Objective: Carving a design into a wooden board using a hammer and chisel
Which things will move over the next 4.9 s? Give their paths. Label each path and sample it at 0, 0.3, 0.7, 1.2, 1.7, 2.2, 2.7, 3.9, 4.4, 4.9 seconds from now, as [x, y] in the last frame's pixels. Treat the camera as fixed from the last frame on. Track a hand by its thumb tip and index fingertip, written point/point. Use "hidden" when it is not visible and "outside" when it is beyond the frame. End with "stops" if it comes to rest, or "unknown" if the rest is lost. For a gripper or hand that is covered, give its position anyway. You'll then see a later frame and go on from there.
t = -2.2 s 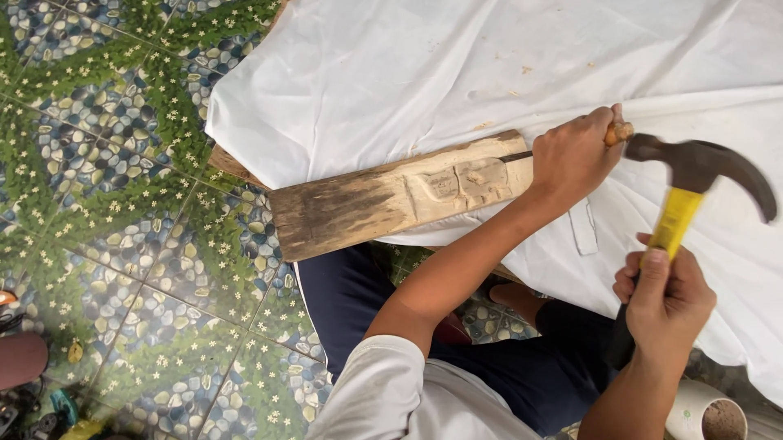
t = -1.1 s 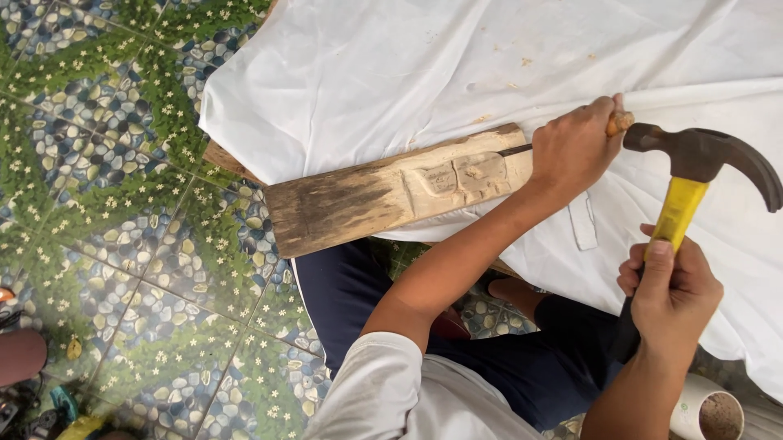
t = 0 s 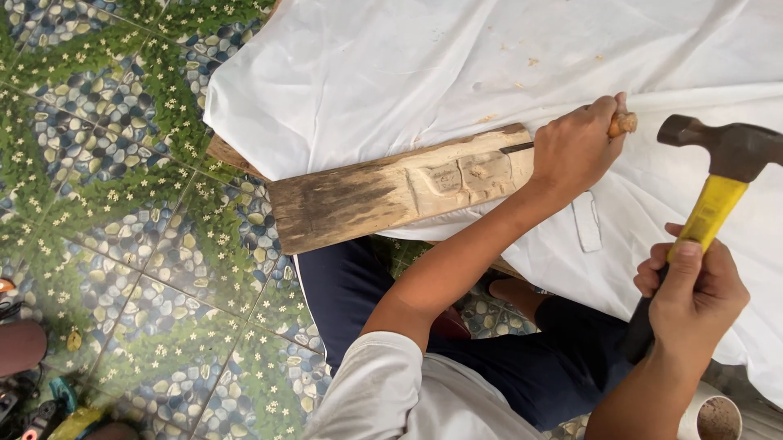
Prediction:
claw hammer with yellow and black handle: [712, 213] [703, 202] [689, 203] [696, 200] [720, 198] [711, 201] [703, 192] [713, 181] [682, 167] [690, 166]
wood-handled chisel: [573, 134] [573, 134] [569, 135] [570, 137] [570, 134] [571, 135] [569, 136] [561, 130] [553, 123] [549, 120]
left hand: [619, 108]/[600, 129] [619, 104]/[599, 126] [618, 103]/[599, 126] [617, 106]/[599, 127] [615, 105]/[597, 127] [613, 105]/[596, 129] [617, 104]/[599, 129] [610, 94]/[591, 115] [603, 88]/[574, 95] [591, 83]/[569, 103]
right hand: [691, 238]/[669, 234] [686, 228]/[665, 226] [679, 228]/[658, 224] [682, 228]/[661, 224] [701, 225]/[678, 220] [695, 228]/[674, 222] [692, 220]/[672, 215] [705, 212]/[680, 208] [675, 197]/[655, 195] [688, 199]/[663, 193]

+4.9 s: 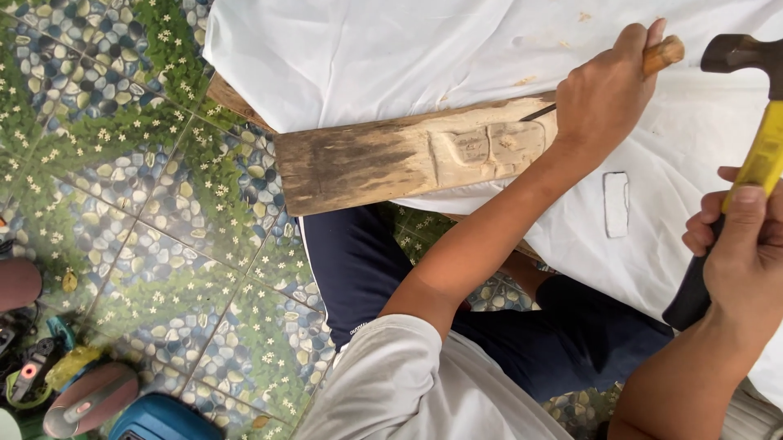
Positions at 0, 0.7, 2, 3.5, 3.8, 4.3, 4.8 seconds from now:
claw hammer with yellow and black handle: [765, 149] [750, 142] [755, 128] [738, 172] [722, 277] [732, 278] [727, 283]
left hand: [666, 39]/[632, 63] [653, 38]/[620, 61] [649, 31]/[619, 52] [644, 40]/[623, 13] [639, 42]/[620, 25] [640, 38]/[621, 16] [649, 39]/[634, 8]
right hand: [755, 187]/[722, 178] [740, 176]/[711, 168] [748, 165]/[719, 157] [740, 167]/[721, 159] [740, 190]/[745, 202] [764, 175]/[739, 150] [767, 183]/[742, 156]

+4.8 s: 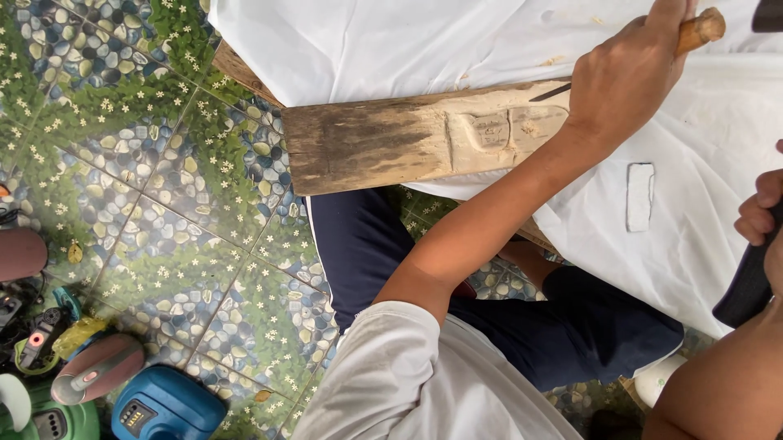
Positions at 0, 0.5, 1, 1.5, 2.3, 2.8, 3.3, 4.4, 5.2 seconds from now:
claw hammer with yellow and black handle: [749, 284] [758, 212] [743, 285] [748, 292] [737, 279] [738, 288] [725, 272] hidden [679, 154]
wood-handled chisel: [628, 61] [621, 66] [620, 69] [619, 68] [626, 61] [611, 66] [608, 64] [606, 69] [633, 277]
left hand: [696, 15]/outside [693, 20]/[667, 6] [687, 25]/outside [683, 27]/outside [695, 27]/outside [673, 25]/outside [674, 35]/outside [664, 29]/[648, 8] [686, 266]/[650, 271]
right hand: outside/[780, 150] [773, 163]/[752, 152] outside/[760, 192] [773, 188]/[765, 175] [768, 186]/[755, 163] [766, 193]/[752, 204] [744, 160]/[735, 147] unknown

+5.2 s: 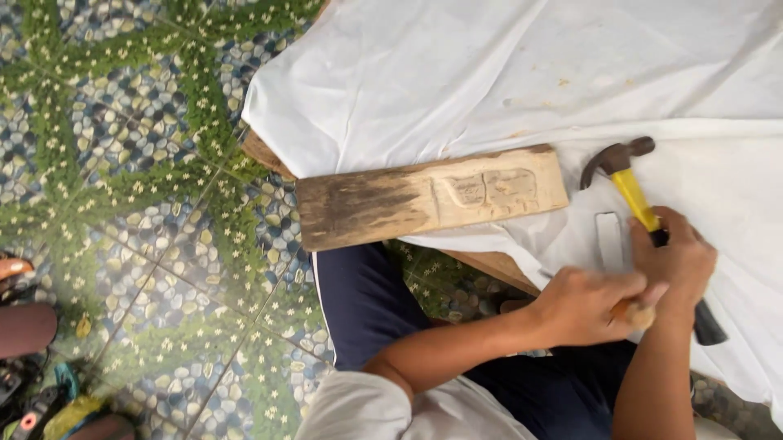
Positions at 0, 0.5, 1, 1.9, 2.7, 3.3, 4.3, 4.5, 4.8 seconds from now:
wood-handled chisel: [606, 308] [599, 389] [614, 327] [636, 245] stops
small white piece of sandpaper: [611, 241] [611, 241] [611, 241] [611, 241] [611, 241] [562, 189] [545, 171] [547, 169] [522, 181]
left hand: [648, 295]/[620, 303] [639, 404]/[625, 387] [589, 316]/[586, 283] [466, 225]/[427, 161] [467, 224]/[427, 162] [466, 223]/[425, 163] [461, 227]/[421, 162] [461, 228]/[422, 161] [446, 242]/[429, 170]
right hand: [636, 223]/[654, 211] [665, 345]/[653, 324] [637, 362]/[658, 359] outside [607, 247]/[623, 234] [565, 188]/[563, 181] [547, 174]/[546, 167] [546, 174]/[539, 164] [528, 192]/[526, 179]

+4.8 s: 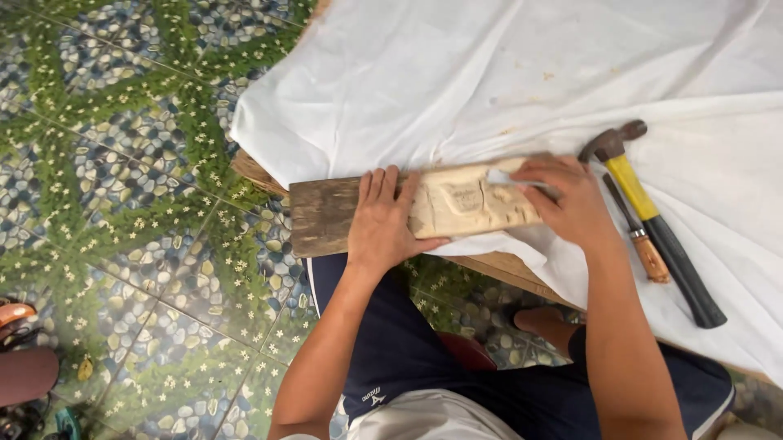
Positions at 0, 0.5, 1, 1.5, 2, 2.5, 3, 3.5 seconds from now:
carved wooden board: [422, 205] [435, 230] [442, 231] [440, 234] [442, 233] [450, 229] [443, 227] [441, 225]
small white piece of sandpaper: [514, 180] [538, 220] [546, 220] [532, 223] [540, 223] [553, 227] [536, 221] [547, 219]
left hand: [442, 248]/[417, 175] [446, 275]/[435, 197] [445, 275]/[435, 197] [445, 279]/[436, 197] [446, 278]/[438, 197] [453, 269]/[442, 193] [457, 267]/[441, 189] [447, 269]/[441, 192]
right hand: [521, 189]/[517, 177] [538, 226]/[538, 222] [548, 221]/[539, 215] [536, 223]/[526, 216] [551, 226]/[537, 221] [571, 233]/[553, 222] [549, 226]/[543, 221] [560, 224]/[554, 216]

